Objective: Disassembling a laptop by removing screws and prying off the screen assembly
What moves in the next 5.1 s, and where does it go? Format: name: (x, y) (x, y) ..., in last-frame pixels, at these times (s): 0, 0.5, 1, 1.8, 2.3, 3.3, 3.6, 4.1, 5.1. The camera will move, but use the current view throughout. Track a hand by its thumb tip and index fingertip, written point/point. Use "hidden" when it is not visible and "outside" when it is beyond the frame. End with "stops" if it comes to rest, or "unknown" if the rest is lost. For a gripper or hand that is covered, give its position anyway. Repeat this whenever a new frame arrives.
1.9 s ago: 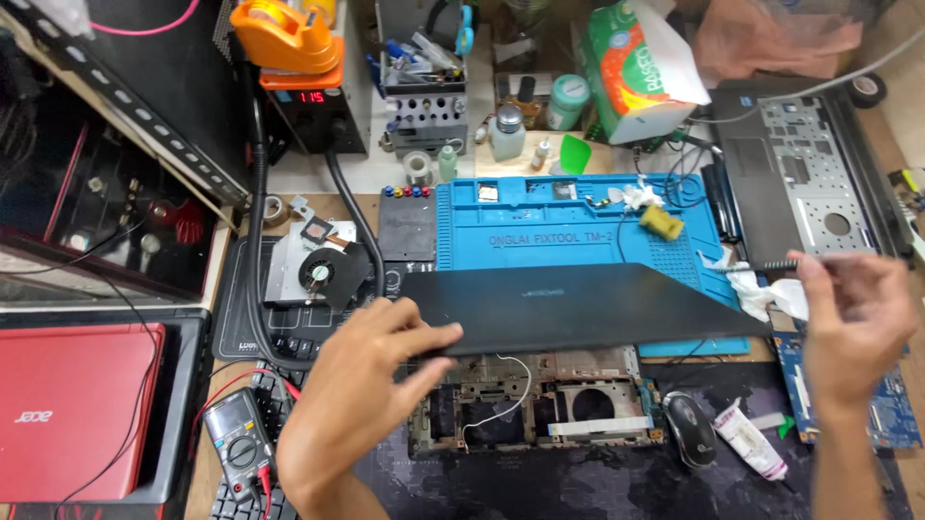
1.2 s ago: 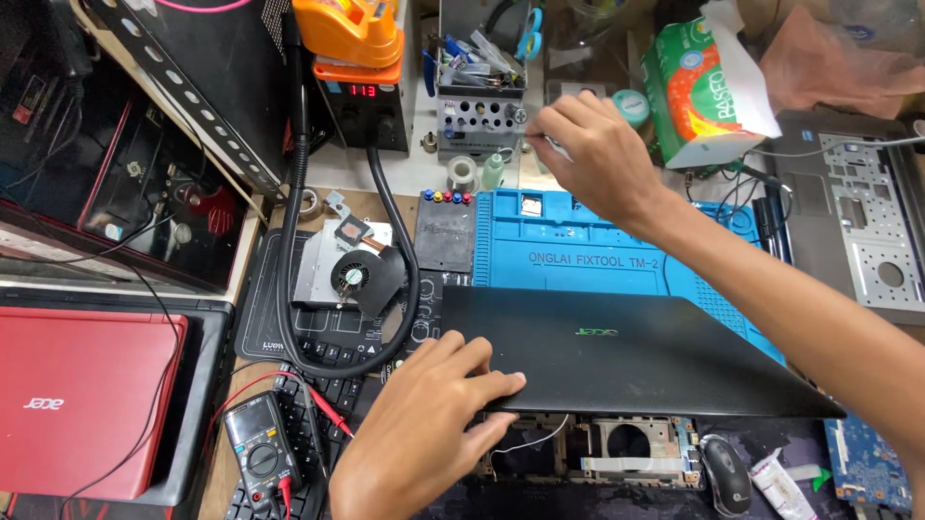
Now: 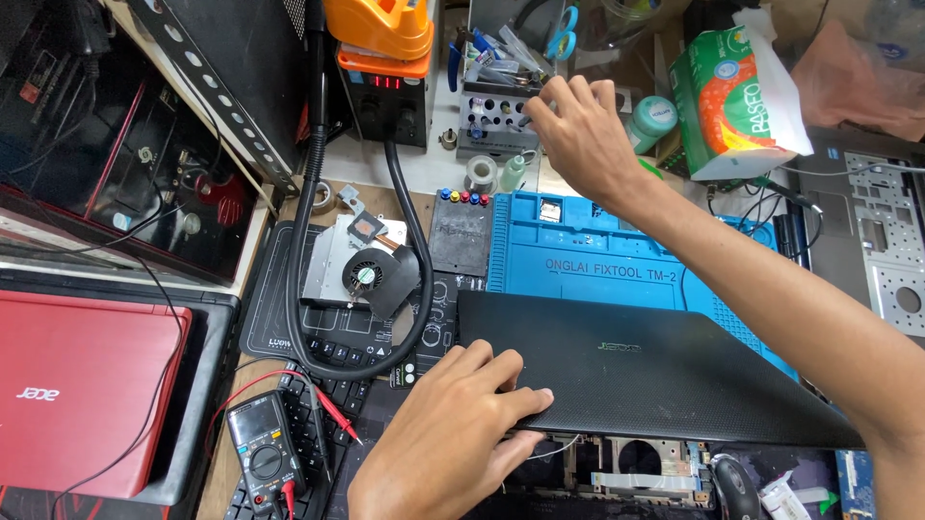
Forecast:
black Acer laptop with hinged screen: (636, 365) (629, 368) (647, 373) (690, 381) (721, 309) (711, 283) (715, 285) (717, 283) (707, 282)
dark blue precision screwdriver: hidden hidden (571, 151) (619, 430) (611, 426) (779, 382) (835, 345) (801, 323) (774, 320)
left hand: (538, 440)/(548, 400) (539, 440)/(546, 402) (539, 435)/(548, 391) (700, 433)/(678, 388) (714, 317)/(676, 289) (726, 247)/(725, 227) (726, 251)/(725, 233) (725, 250)/(724, 234) (719, 254)/(707, 240)
right hand: (533, 121)/(537, 110) (484, 146)/(488, 120) (555, 161)/(563, 146) (615, 438)/(627, 418) (609, 436)/(614, 417) (771, 389)/(766, 372) (829, 340)/(899, 342) (790, 317)/(845, 314) (783, 311)/(812, 314)

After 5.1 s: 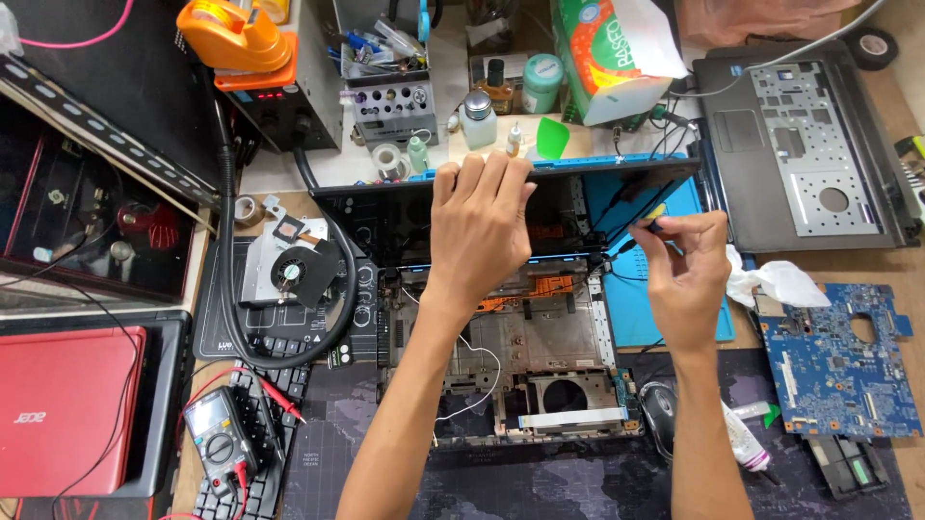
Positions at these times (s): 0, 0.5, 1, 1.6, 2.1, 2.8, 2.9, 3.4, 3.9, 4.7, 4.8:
right hand: (642, 228)/(663, 225) (654, 228)/(679, 230) (636, 230)/(679, 236) (640, 233)/(654, 230) (647, 232)/(659, 228) (640, 232)/(657, 227) (638, 234)/(652, 224) (638, 233)/(653, 228) (636, 239)/(667, 235) (641, 242)/(673, 233) (650, 239)/(675, 229)

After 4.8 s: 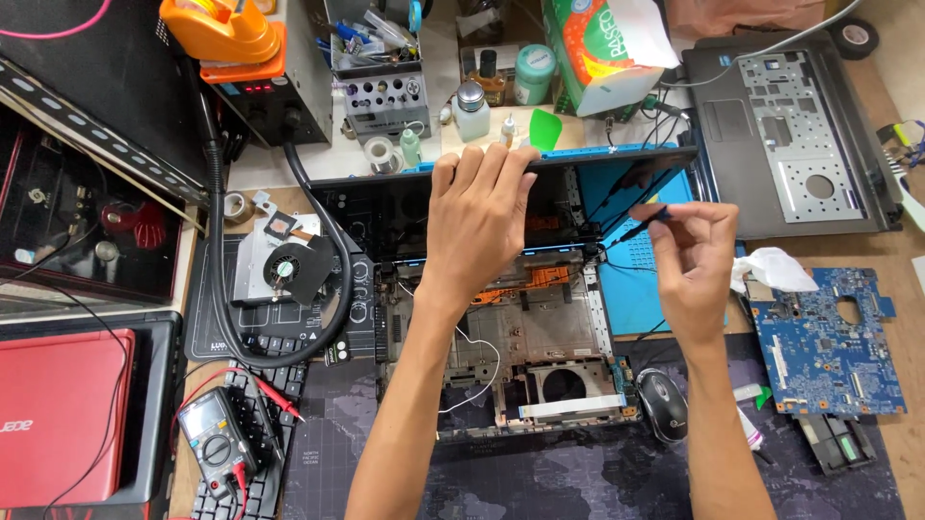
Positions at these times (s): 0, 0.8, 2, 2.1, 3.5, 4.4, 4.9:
black Acer laptop with hinged screen: (532, 205) (512, 197) (515, 277) (514, 280) (510, 302) (511, 297) (507, 291)
dark blue precision screwdriver: (639, 228) (713, 218) (737, 296) (725, 317) (714, 371) (710, 362) (654, 365)
left hand: (532, 174)/(534, 155) (567, 239)/(549, 208) (550, 346)/(529, 341) (555, 357)/(529, 351) (482, 182)/(482, 185) (426, 162)/(440, 161) (550, 466)/(548, 417)
right hand: (645, 224)/(670, 213) (715, 218)/(776, 213) (701, 288)/(718, 254) (670, 304)/(682, 278) (666, 337)/(677, 312) (662, 332)/(673, 308) (606, 345)/(621, 311)

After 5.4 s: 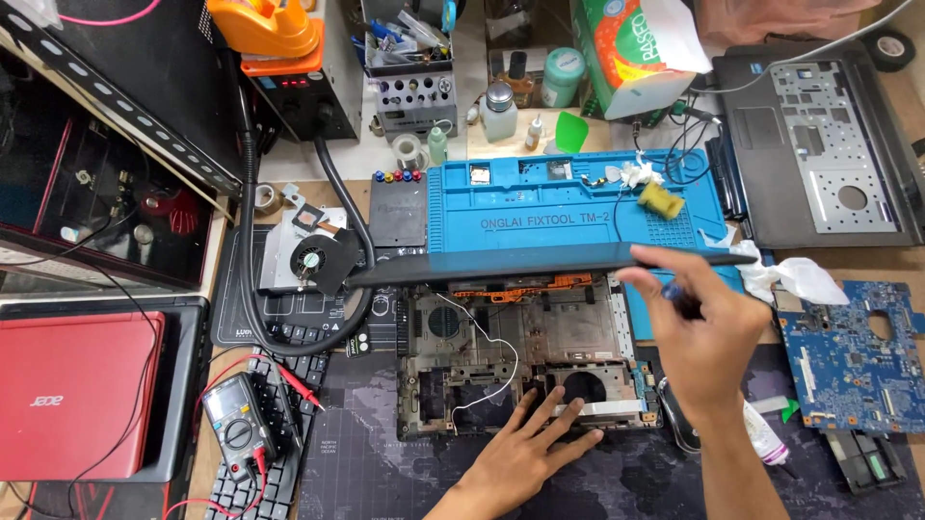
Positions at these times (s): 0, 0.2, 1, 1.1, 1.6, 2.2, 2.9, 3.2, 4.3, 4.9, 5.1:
black Acer laptop with hinged screen: (542, 263) (543, 222) (510, 190) (507, 190) (508, 188) (527, 184) stops
dark blue precision screwdriver: (676, 295) (666, 224) (640, 161) (644, 162) (634, 156) (411, 227) (403, 229) stops
left hand: (547, 447)/(599, 430) (540, 447)/(599, 428) (578, 415)/(567, 368) (491, 354)/(487, 316) (388, 243)/(403, 222) (364, 237)/(399, 227) (322, 247)/(398, 229) (308, 254)/(393, 229) (317, 252)/(396, 230) stops
right hand: (622, 274)/(636, 252) (615, 210)/(628, 199) (597, 148)/(615, 134) (600, 150)/(614, 137) (605, 147)/(621, 115) (406, 235)/(415, 206) (400, 236)/(405, 214) (402, 234)/(409, 213) (387, 234)/(402, 211) stops

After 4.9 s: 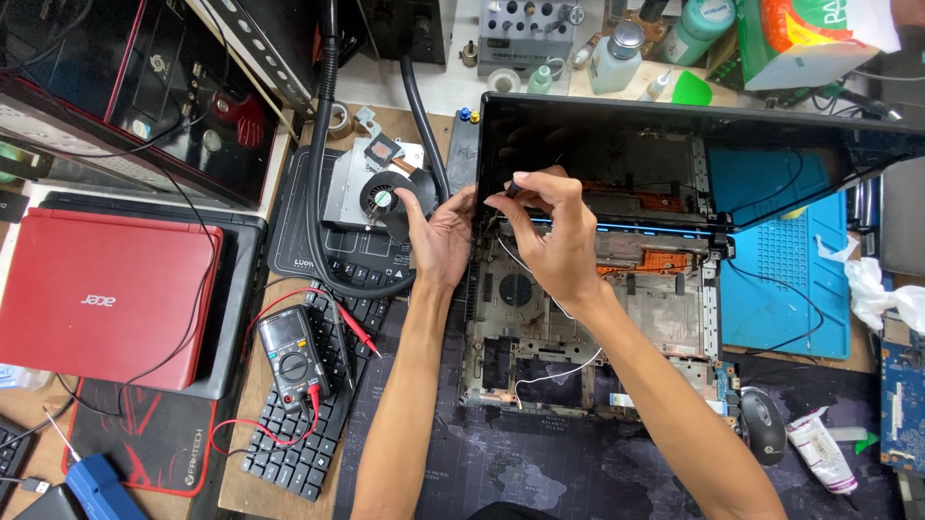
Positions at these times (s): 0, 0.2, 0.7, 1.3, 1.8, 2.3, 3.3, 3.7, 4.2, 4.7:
black Acer laptop with hinged screen: (650, 157) (649, 156) (654, 165) (663, 168) (662, 167) (658, 170) (655, 169) (653, 166) (666, 166) (683, 166)
dark blue precision screwdriver: (510, 189) (510, 190) (503, 196) (484, 197) (483, 193) (483, 190) (488, 195) (483, 201) (491, 198) (497, 197)
left hand: (394, 195)/(481, 186) (393, 196)/(483, 185) (396, 195)/(486, 188) (400, 195)/(482, 189) (399, 191)/(484, 190) (402, 194)/(481, 193) (406, 196)/(477, 191) (402, 197)/(472, 193) (407, 194)/(486, 191) (399, 184)/(483, 165)
right hand: (496, 197)/(524, 174) (497, 197)/(525, 174) (480, 201)/(507, 181) (471, 210)/(487, 196) (483, 200)/(487, 190) (484, 200)/(483, 182) (482, 208)/(493, 190) (487, 208)/(495, 197) (494, 204)/(493, 187) (502, 205)/(508, 192)

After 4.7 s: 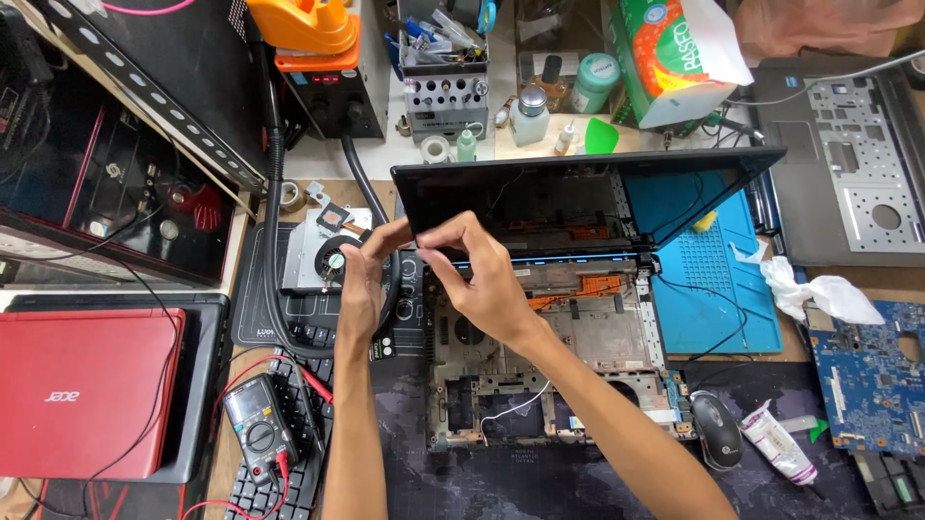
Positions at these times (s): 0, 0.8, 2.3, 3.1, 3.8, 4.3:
black Acer laptop with hinged screen: (558, 204) (558, 204) (558, 204) (557, 209) (582, 333) (576, 335)
dark blue precision screwdriver: (421, 247) (412, 252) (473, 230) (618, 210) (646, 419) (638, 426)
left hand: (334, 247)/(414, 220) (327, 251)/(405, 255) (424, 272)/(424, 262) (415, 271)/(416, 271) (480, 223)/(483, 226) (543, 178)/(551, 186)
right hand: (427, 253)/(428, 242) (415, 261)/(425, 251) (479, 237)/(510, 210) (588, 204)/(617, 136) (605, 412)/(619, 376) (604, 415)/(616, 386)

